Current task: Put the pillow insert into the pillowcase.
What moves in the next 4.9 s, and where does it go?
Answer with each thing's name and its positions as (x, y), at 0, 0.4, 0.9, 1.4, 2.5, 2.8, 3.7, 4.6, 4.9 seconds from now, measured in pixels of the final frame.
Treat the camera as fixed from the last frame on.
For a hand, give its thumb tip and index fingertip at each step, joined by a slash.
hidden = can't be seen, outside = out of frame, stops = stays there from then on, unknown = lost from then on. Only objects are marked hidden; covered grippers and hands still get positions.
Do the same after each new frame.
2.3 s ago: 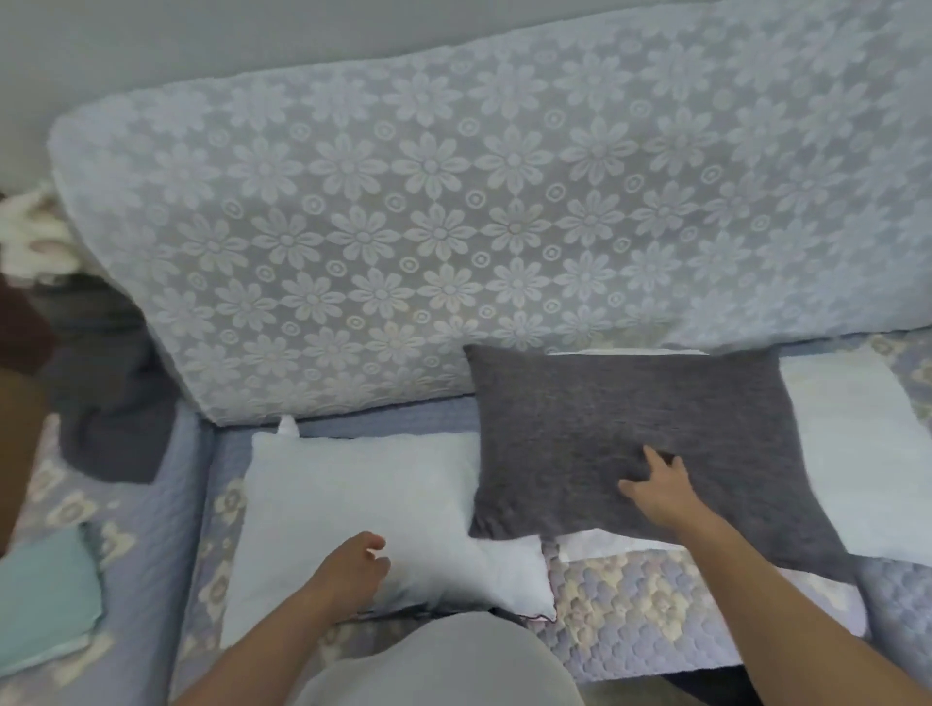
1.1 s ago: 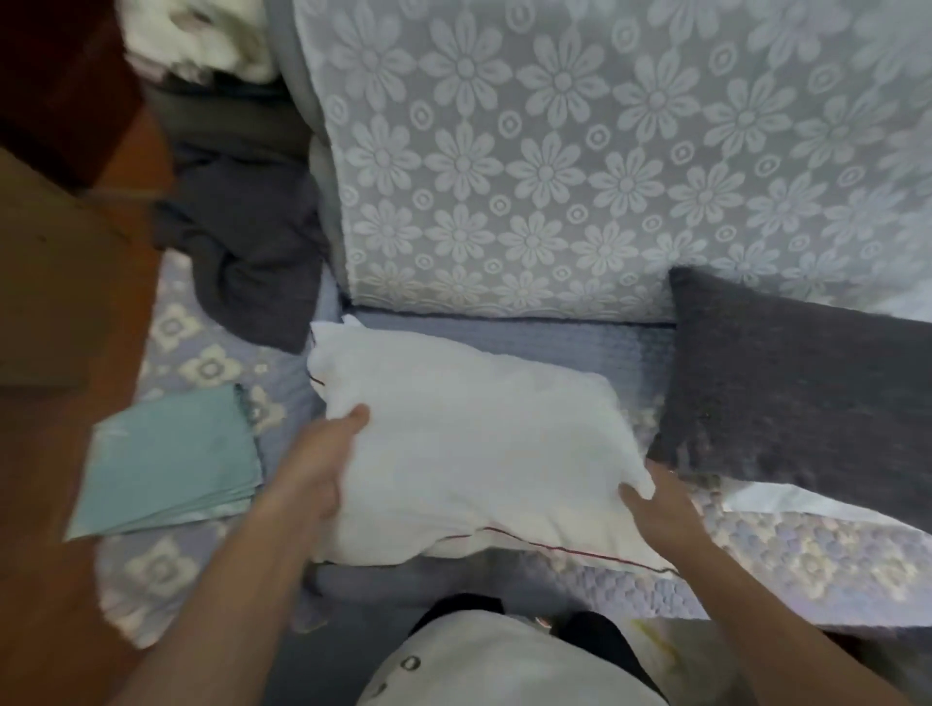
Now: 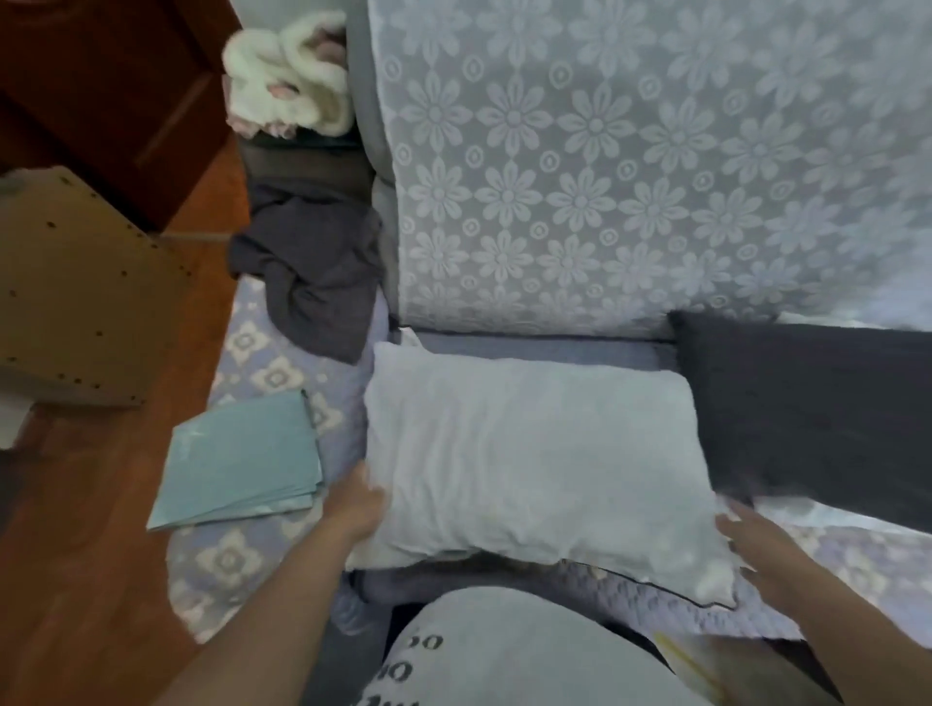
white pillow insert with red piping: (539, 466) (555, 538) stops
dark gray zippered pillowcase: (313, 269) (313, 269) (313, 269) (309, 266) (448, 390) (465, 456) (538, 405) (604, 473) (616, 468)
left hand: (379, 486)/(370, 464) (354, 441)/(353, 445) (334, 333)/(335, 336) (257, 221)/(288, 200) (662, 487)/(636, 479) (613, 521)/(620, 457) (308, 490)/(317, 473) (450, 459)/(463, 481) (488, 478)/(493, 488)
right hand: (711, 517)/(713, 504) (586, 419)/(591, 409) (494, 368)/(496, 369) (445, 335)/(461, 279) (715, 549)/(623, 438) (664, 448)/(602, 463) (786, 423)/(738, 410) (491, 504)/(496, 498) (499, 488)/(506, 511)

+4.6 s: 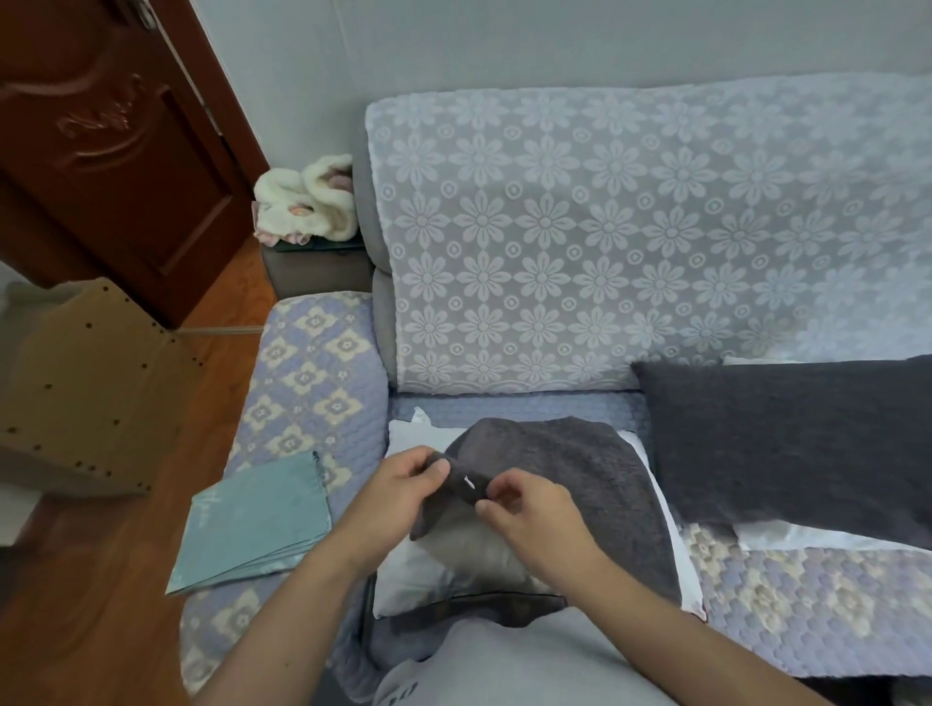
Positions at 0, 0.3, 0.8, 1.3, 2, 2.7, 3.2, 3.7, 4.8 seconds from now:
white pillow insert with red piping: (488, 560) (488, 560) (488, 560) (488, 560) (488, 560) (488, 560) (488, 560) (488, 560) (539, 409)
dark gray zippered pillowcase: (568, 473) (573, 465) (532, 452) (507, 466) (510, 478) (564, 456) (568, 323) (511, 403) (643, 388)
left hand: (445, 465)/(456, 482) (475, 474)/(478, 481) (409, 415)/(412, 408) (309, 468)/(312, 472) (359, 539)/(351, 562) (466, 455)/(471, 437) (453, 254)/(448, 249) (457, 455)/(425, 443) (514, 422)/(504, 436)
right hand: (479, 501)/(484, 498) (484, 483)/(490, 501) (586, 492)/(586, 496) (687, 482)/(686, 505) (693, 455)/(682, 452) (514, 486)/(513, 442) (691, 213)/(663, 195) (590, 412)/(582, 409) (715, 290)/(709, 307)

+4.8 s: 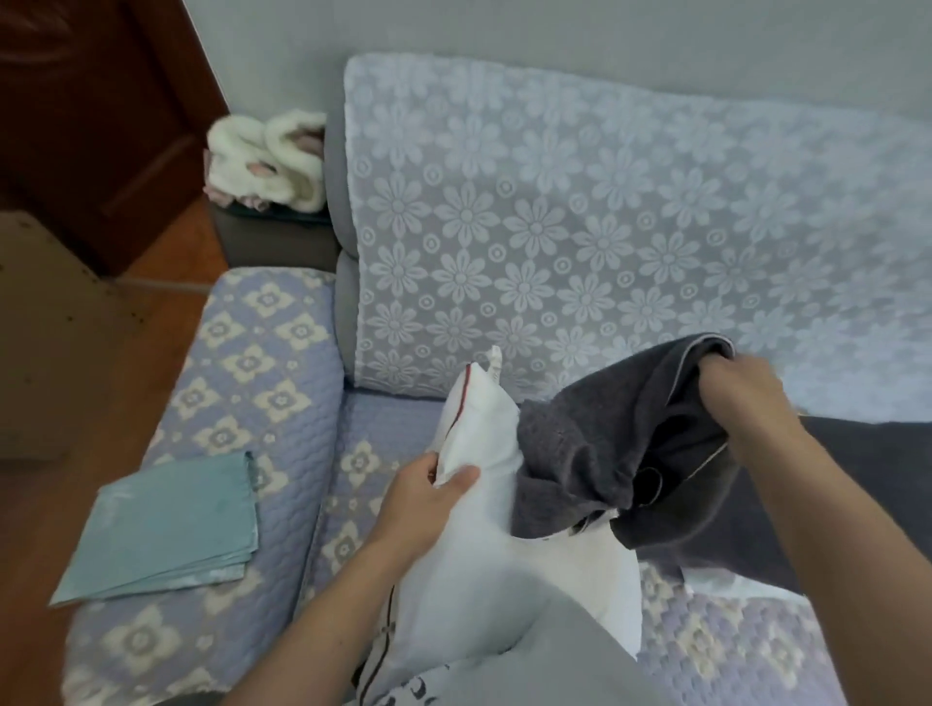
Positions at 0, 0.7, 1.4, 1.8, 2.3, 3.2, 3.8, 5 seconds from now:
white pillow insert with red piping: (495, 560) hidden outside outside outside outside outside outside
dark gray zippered pillowcase: (619, 444) (704, 294) (656, 446) (667, 454) (645, 448) (664, 425) (638, 424) (604, 414)
left hand: (471, 468)/(459, 481) (587, 518)/(561, 522) (607, 545)/(600, 556) (619, 461)/(536, 437) (582, 493)/(588, 470) (662, 488)/(619, 474) (576, 494)/(600, 453) (604, 478)/(582, 455)
right hand: (716, 353)/(706, 369) (813, 193)/(790, 194) (658, 366)/(674, 410) (663, 445)/(700, 463) (740, 423)/(693, 404) (732, 402)/(709, 375) (689, 399)/(674, 375) (656, 389)/(643, 378)

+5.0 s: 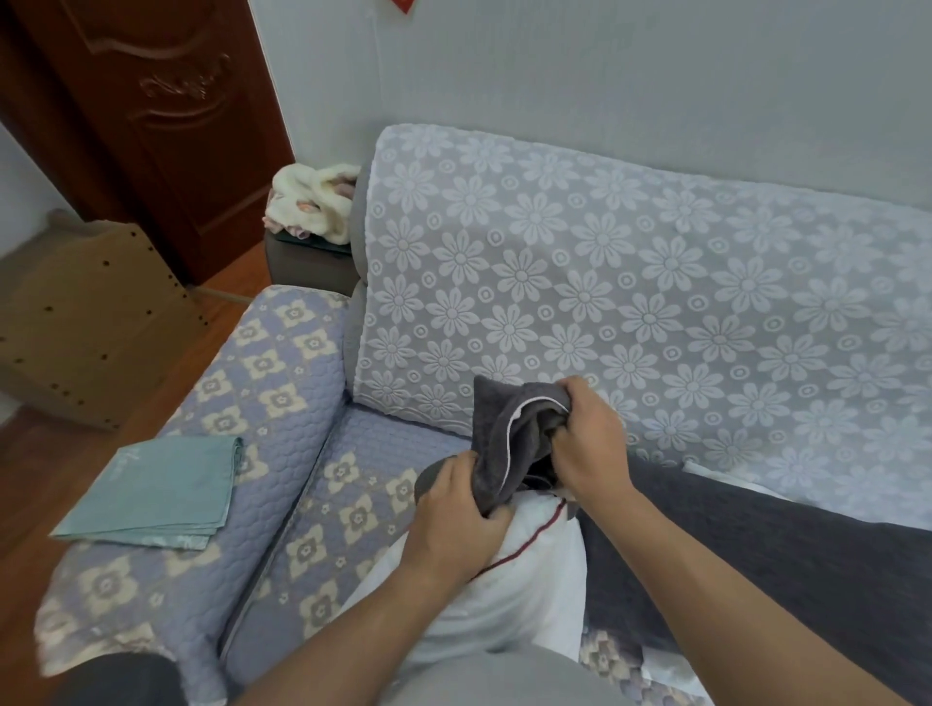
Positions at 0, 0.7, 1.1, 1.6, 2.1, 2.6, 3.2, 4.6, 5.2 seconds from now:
white pillow insert with red piping: (502, 597) (501, 593) (494, 602) (485, 596) (485, 600) (478, 595) (470, 595) (408, 599) (366, 611)
dark gray zippered pillowcase: (513, 437) (522, 451) (483, 457) (487, 487) (468, 472) (475, 471) (470, 489) (363, 492) (351, 466)
left hand: (501, 497)/(487, 472) (477, 490)/(477, 474) (500, 476)/(482, 480) (442, 505)/(445, 493) (461, 492)/(452, 503) (468, 483)/(458, 485) (447, 507)/(447, 488) (391, 468)/(397, 453) (363, 464)/(364, 476)
right hand: (566, 421)/(552, 408) (580, 453)/(559, 424) (522, 470)/(516, 461) (535, 507)/(546, 498) (499, 487)/(513, 482) (519, 490)/(516, 479) (530, 512)/(525, 488) (425, 493)/(432, 517) (383, 505)/(379, 520)

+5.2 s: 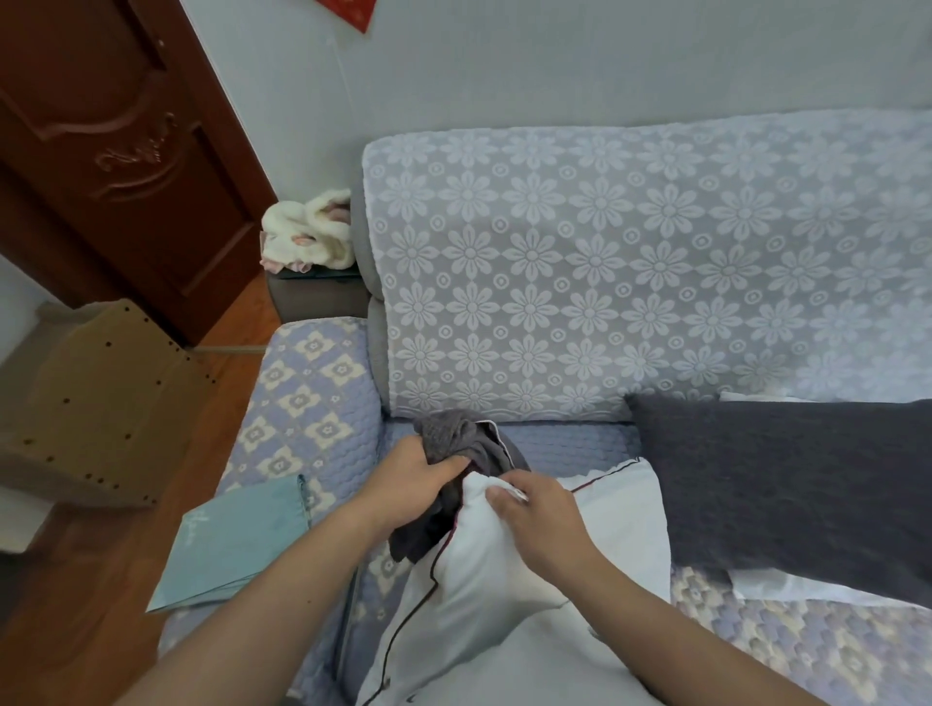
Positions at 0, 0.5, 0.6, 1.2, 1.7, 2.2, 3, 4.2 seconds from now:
white pillow insert with red piping: (510, 582) (499, 586) (499, 586) (520, 593) (536, 592) (611, 584) (445, 603) (405, 399)
dark gray zippered pillowcase: (454, 459) (451, 475) (455, 483) (483, 520) (492, 520) (518, 545) (538, 514) (546, 467)
left hand: (465, 454)/(469, 464) (472, 502)/(466, 486) (449, 527)/(462, 504) (491, 520)/(505, 479) (483, 529)/(480, 521) (475, 589)/(480, 591) (504, 446)/(508, 441) (492, 389)/(485, 425)
right hand: (493, 486)/(492, 501) (502, 485)/(509, 513) (507, 493)/(512, 515) (502, 508)/(495, 495) (527, 487)/(501, 492) (513, 469)/(506, 498) (598, 468)/(607, 432) (596, 430)/(588, 433)

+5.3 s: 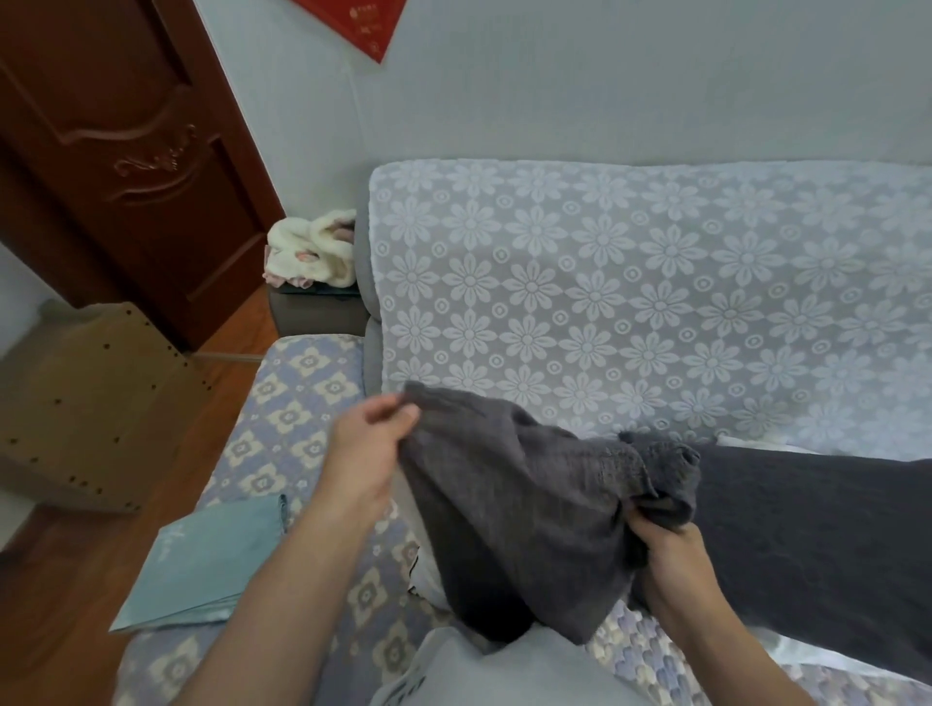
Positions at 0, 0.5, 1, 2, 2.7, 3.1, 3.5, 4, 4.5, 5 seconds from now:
white pillow insert with red piping: (425, 560) (431, 567) (442, 562) (448, 568) (443, 580) (451, 567) (494, 579) (491, 590) (472, 580) (427, 485)
dark gray zippered pillowcase: (532, 509) (529, 511) (529, 508) (523, 508) (502, 511) (552, 512) (597, 499) (594, 514) (582, 531) (554, 519)
left hand: (416, 414)/(416, 398) (395, 444)/(412, 437) (409, 419)/(410, 405) (416, 429)/(425, 426) (372, 412)/(367, 423) (428, 448)/(453, 455) (482, 456)/(511, 461) (486, 470)/(510, 469) (473, 471)/(494, 478) (481, 529)/(444, 443)
right hand: (619, 504)/(607, 505) (642, 520)/(621, 497) (652, 473)/(643, 480) (615, 507)/(615, 514) (610, 489)/(604, 497) (688, 486)/(662, 472) (540, 499)/(543, 441) (544, 510)/(547, 445) (542, 529)/(547, 470) (518, 422)/(541, 424)

